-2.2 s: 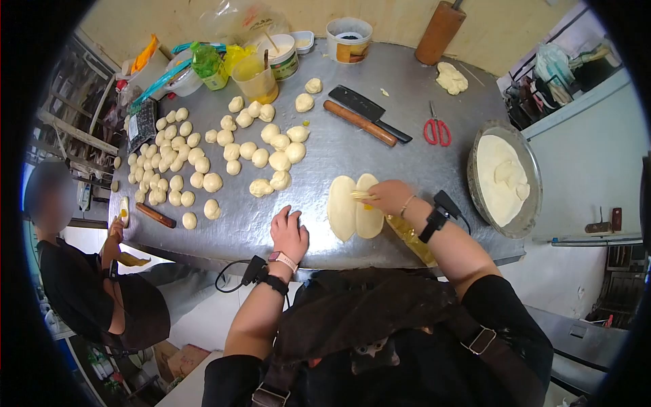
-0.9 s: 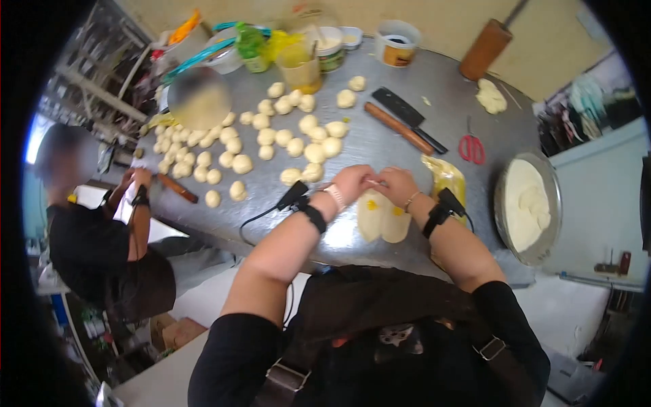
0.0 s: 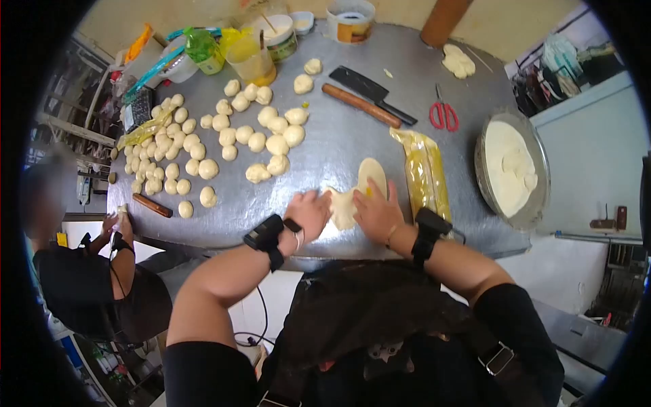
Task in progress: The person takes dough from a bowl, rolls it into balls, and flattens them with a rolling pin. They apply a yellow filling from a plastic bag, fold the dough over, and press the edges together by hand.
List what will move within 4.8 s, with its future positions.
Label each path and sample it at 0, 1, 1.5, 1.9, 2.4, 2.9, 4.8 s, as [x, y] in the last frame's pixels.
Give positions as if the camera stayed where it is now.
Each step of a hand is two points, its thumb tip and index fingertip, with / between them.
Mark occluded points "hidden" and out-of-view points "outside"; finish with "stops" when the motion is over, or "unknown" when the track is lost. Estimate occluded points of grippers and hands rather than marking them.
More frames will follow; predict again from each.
flattened dough piece: [342, 209] [351, 216] [343, 257] [335, 220] [335, 220] [335, 220] hidden
flattened dough piece: [371, 178] [371, 178] [377, 194] [380, 195] [381, 208] [382, 210] [531, 230]
left hand: [328, 215]/[328, 201] [359, 214]/[344, 196] [335, 252]/[336, 211] [329, 176]/[325, 160] [360, 243]/[370, 228] [359, 213]/[365, 198] [450, 150]/[465, 149]
right hand: [358, 216]/[356, 199] [381, 168]/[382, 158] [374, 172]/[373, 160] [379, 165]/[378, 162] [384, 238]/[381, 229] [390, 216]/[389, 197] [522, 227]/[523, 213]

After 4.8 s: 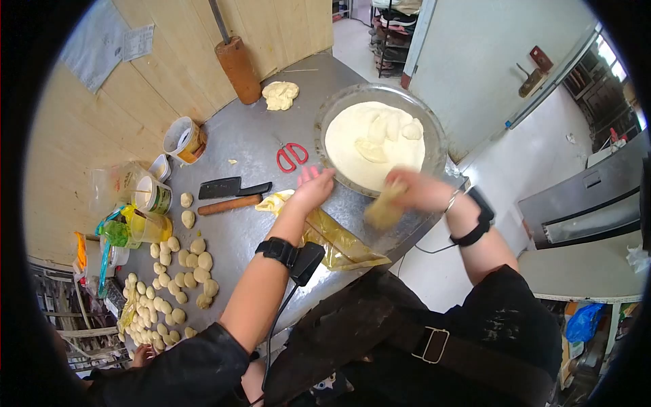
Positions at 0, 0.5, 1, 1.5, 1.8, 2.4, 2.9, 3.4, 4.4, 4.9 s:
flattened dough piece: hidden [255, 304] [258, 303] [262, 298] [259, 302] [264, 292] [293, 241] [279, 275] stops
flattened dough piece: [384, 209] [398, 182] [376, 183] [381, 157] [348, 157] [348, 138] [334, 122] [331, 121] [233, 272] [244, 281]
left hand: [311, 179]/[322, 167] [263, 304]/[251, 305] [265, 307]/[253, 309] [268, 301]/[258, 304] [267, 305]/[256, 307] [274, 295]/[257, 286] [302, 252]/[292, 228] [260, 273]/[249, 264] [253, 273]/[237, 263] [249, 275]/[242, 273]
right hand: [392, 202]/[388, 186] [388, 179]/[391, 173] [365, 179]/[375, 175] [372, 153]/[383, 153] [344, 156]/[348, 151] [337, 136]/[348, 132] [307, 191]/[303, 185] [333, 123]/[346, 108] [245, 253]/[235, 237] [258, 287]/[233, 251]

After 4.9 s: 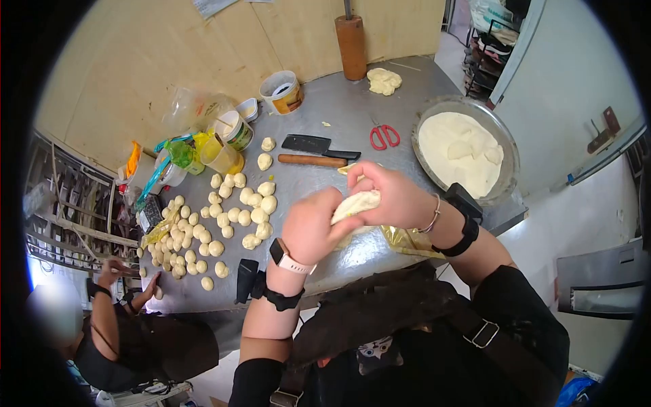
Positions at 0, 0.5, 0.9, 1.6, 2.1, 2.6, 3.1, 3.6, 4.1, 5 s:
flattened dough piece: [344, 242] [344, 242] [344, 242] [344, 242] [343, 239] [343, 236] [342, 232] [337, 239] [405, 209] [488, 165]
flattened dough piece: [356, 206] [345, 195] [344, 194] [379, 187] [376, 174] [384, 171] [439, 136] [454, 129] [454, 129] hidden
left hand: [349, 209]/[341, 207] [328, 188]/[328, 193] [324, 180]/[327, 191] [334, 169]/[360, 191] [366, 189]/[371, 198] [369, 192]/[373, 195] [349, 231]/[352, 230] [346, 243]/[333, 236] [395, 233]/[384, 196] [331, 263]/[330, 258]
right hand: [354, 222]/[341, 184] [343, 191]/[334, 183] [338, 188]/[331, 182] [373, 172]/[359, 179] [377, 176]/[366, 166] [389, 175]/[383, 156] [439, 140]/[440, 128] [463, 129]/[466, 124] [414, 201]/[408, 197] [483, 164]/[489, 163]

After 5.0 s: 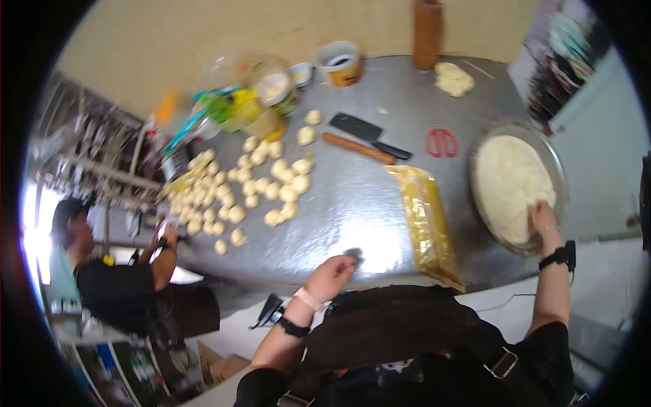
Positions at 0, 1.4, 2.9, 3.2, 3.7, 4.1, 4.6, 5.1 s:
thin wooden rolling pin: [359, 149] [359, 149] [380, 200] [349, 226] [340, 159] [343, 151] [391, 147] [380, 165]
left hand: [352, 270]/[352, 263] [296, 225]/[290, 211] [375, 236]/[364, 208] [329, 247]/[328, 222] [323, 154]/[317, 143] [310, 152]/[295, 140] [319, 171]/[319, 168] [365, 196]/[360, 172]
right hand: [531, 206]/[538, 206] [389, 199]/[391, 171] [388, 229]/[394, 223] [369, 229]/[367, 215] [347, 138]/[354, 121] [363, 160]/[367, 160] [392, 163]/[387, 178] [389, 186]/[387, 199]

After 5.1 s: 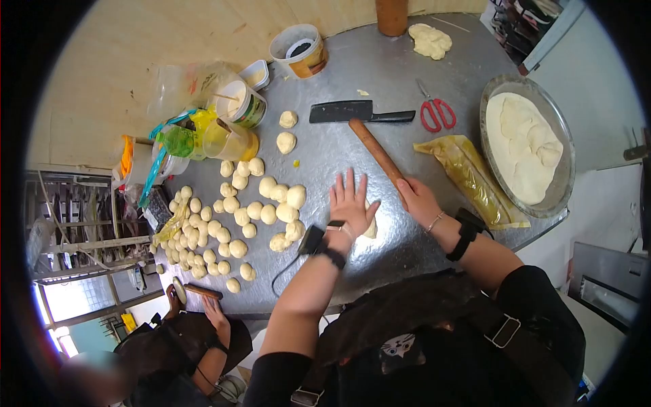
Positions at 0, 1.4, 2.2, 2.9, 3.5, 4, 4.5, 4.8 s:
plastic piping bag of yellow filling: [472, 179] [472, 179] [472, 179] [472, 179] [472, 179] [472, 179] [456, 202] [428, 212]
thin wooden rolling pin: [380, 158] [375, 255] [342, 170] [358, 210] [387, 258] [309, 264] stops
left hand: [372, 196]/[359, 170] [351, 240]/[328, 222] [313, 156]/[294, 144] [331, 190]/[320, 177] [374, 278]/[369, 265] [316, 284]/[300, 279] [341, 265]/[333, 254] [339, 264]/[333, 255]
right hand: [398, 180]/[397, 194] [390, 216]/[388, 188] [346, 139]/[350, 112] [364, 178]/[361, 159] [404, 246]/[394, 232] [420, 175]/[425, 140] [417, 206]/[413, 189] [380, 206]/[383, 200]

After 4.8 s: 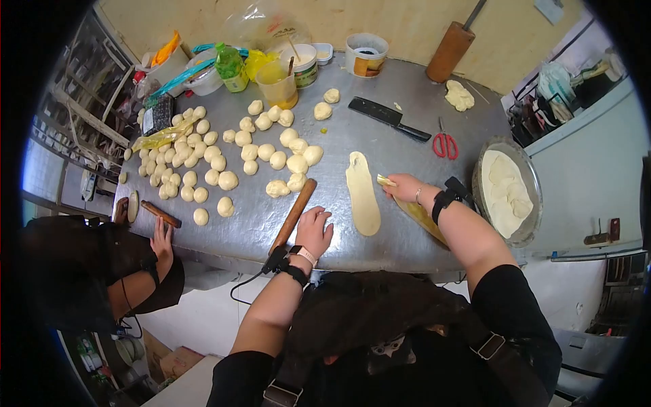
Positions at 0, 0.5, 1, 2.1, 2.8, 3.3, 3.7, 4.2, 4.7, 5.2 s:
plastic piping bag of yellow filling: [417, 214] [405, 216] [417, 221] [439, 199] stops
pale dough portion: [362, 193] [362, 193] [362, 193] [364, 201] [366, 214] [366, 218] [365, 218] [364, 215] [365, 214] [366, 220]
left hand: [330, 227]/[329, 215] [330, 226]/[328, 215] [335, 220]/[330, 211] [359, 177]/[359, 174] [369, 244]/[369, 226] [360, 232]/[359, 214] [352, 221]/[357, 203] [350, 230]/[356, 214] [368, 251]/[374, 237] [358, 211]/[359, 204]
right hand: [383, 190]/[386, 188] [363, 192]/[373, 190] [378, 192]/[384, 191] [368, 177]/[366, 172] [381, 242]/[376, 220] [384, 222]/[377, 205] [383, 214]/[375, 200] [396, 221]/[380, 206] [393, 251]/[382, 236] [377, 205]/[375, 199]

